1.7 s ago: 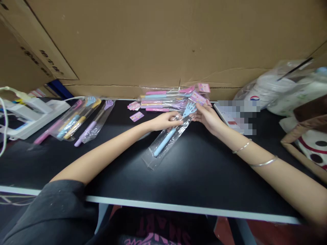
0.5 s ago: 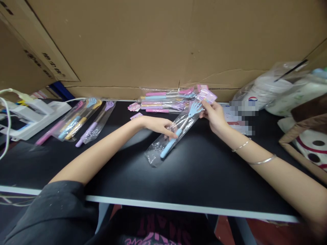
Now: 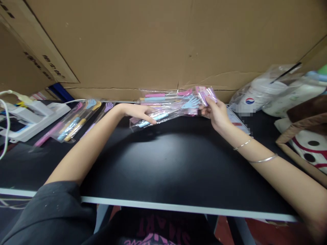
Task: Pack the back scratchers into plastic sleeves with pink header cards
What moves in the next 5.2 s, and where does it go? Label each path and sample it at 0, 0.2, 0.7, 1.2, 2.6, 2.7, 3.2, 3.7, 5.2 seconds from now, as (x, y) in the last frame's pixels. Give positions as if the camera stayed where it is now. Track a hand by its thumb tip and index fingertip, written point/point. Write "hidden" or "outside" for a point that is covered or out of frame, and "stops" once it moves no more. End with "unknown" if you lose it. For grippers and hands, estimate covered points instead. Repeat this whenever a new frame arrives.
blue back scratcher in sleeve with pink header: (170, 112) (169, 104) (171, 98) (173, 90) (175, 92) (173, 92) (163, 109) stops
purple back scratcher with clear sleeve: (102, 114) (102, 114) (102, 114) (102, 114) (102, 114) (102, 114) (102, 114) (99, 121) (172, 177)
left hand: (156, 125)/(154, 121) (151, 114)/(152, 110) (151, 107)/(150, 103) (152, 96)/(151, 93) (152, 94)/(153, 92) (150, 93)/(152, 92) (141, 119)/(144, 119) (99, 130)/(99, 126) (161, 182)/(174, 177)
right hand: (204, 95)/(204, 103) (203, 95)/(204, 103) (204, 95)/(204, 96) (203, 87)/(203, 89) (203, 88)/(201, 86) (203, 91)/(199, 89) (186, 137)/(184, 137) stops

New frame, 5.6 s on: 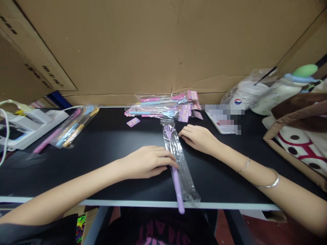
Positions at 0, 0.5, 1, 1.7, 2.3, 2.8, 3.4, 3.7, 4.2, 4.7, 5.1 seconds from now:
blue back scratcher in sleeve with pink header: (158, 112) (158, 112) (158, 112) (158, 112) (159, 111) (160, 111) (170, 89) (170, 95) (170, 97) (168, 97) (167, 98)
purple back scratcher with clear sleeve: (175, 167) (173, 164) (173, 162) (166, 166) stops
left hand: (167, 167)/(177, 167) (167, 144)/(171, 147) (163, 135)/(168, 131) (166, 142)/(171, 133) (155, 119)/(159, 112) (156, 114)/(159, 112) (167, 87)/(171, 88) (169, 94)/(173, 93) (168, 97)/(170, 98) (152, 103)/(156, 100) (137, 125)/(138, 121)
right hand: (182, 135)/(180, 137) (180, 139)/(175, 138) (182, 135)/(177, 130) (178, 141)/(170, 131) (176, 145)/(169, 135) (176, 146)/(170, 135) (177, 146)/(169, 136) (177, 145)/(170, 136) (177, 144)/(170, 135) stops

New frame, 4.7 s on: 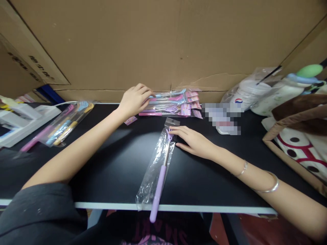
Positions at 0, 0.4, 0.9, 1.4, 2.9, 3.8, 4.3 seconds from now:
purple back scratcher with clear sleeve: (162, 167) (163, 166) (168, 169) (173, 175) (173, 175) (173, 172) (173, 172)
pink header card with white back: (131, 120) (132, 119) (146, 130) (150, 129) stops
left hand: (149, 100)/(154, 97) (133, 123)/(135, 119) (147, 132)/(150, 129) (149, 135)/(155, 128) (168, 115)/(167, 121) (167, 113)/(165, 119) (167, 115)/(168, 116)
right hand: (176, 143)/(168, 134) (176, 142)/(168, 134) (177, 139)/(171, 137) (175, 141)/(172, 137) (174, 138)/(168, 136) (170, 122)/(169, 121) (171, 122)/(170, 122)

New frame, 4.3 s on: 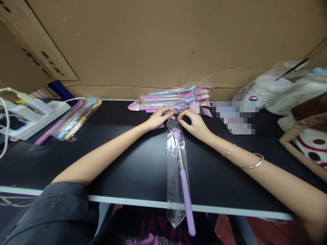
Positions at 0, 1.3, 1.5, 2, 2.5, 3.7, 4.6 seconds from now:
purple back scratcher with clear sleeve: (181, 171) (179, 170) (180, 181) (179, 168) (179, 170) stops
pink header card with white back: (160, 126) (149, 134) (143, 150) (136, 183) hidden (191, 117) (185, 119)
right hand: (180, 120)/(179, 120) (155, 147)/(152, 140) (149, 171)/(145, 160) (136, 205)/(137, 204) (164, 132)/(157, 138) (186, 120)/(188, 118) (185, 121)/(185, 120)

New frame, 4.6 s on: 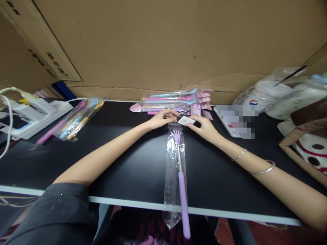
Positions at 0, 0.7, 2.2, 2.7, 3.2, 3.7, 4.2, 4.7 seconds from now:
pink header card with white back: (186, 121) (185, 121) (180, 117) (178, 117) (178, 118) (178, 118) (178, 120) (177, 121)
right hand: (186, 123)/(186, 122) (187, 122)/(184, 122) (182, 117)/(179, 113) (182, 115)/(186, 119) (182, 118)/(185, 116) (182, 118)/(182, 115) (182, 118)/(180, 117) (180, 123)/(180, 117)

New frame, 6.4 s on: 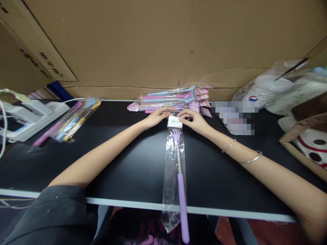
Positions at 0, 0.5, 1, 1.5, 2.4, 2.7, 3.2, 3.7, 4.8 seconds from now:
purple back scratcher with clear sleeve: (179, 174) (179, 171) (184, 167) stops
left hand: (172, 113)/(178, 112) (175, 117)/(175, 114) (174, 117)/(175, 116) (170, 114)/(175, 117) (173, 119)/(174, 115) (175, 121)/(175, 114) (177, 121)/(175, 118) stops
right hand: (177, 120)/(177, 118) (179, 118)/(181, 109) (180, 116)/(181, 114) (183, 116)/(179, 118) (183, 122)/(179, 115) (181, 121)/(178, 114) (179, 122)/(179, 116) (179, 123)/(180, 120) (181, 122)/(180, 121)

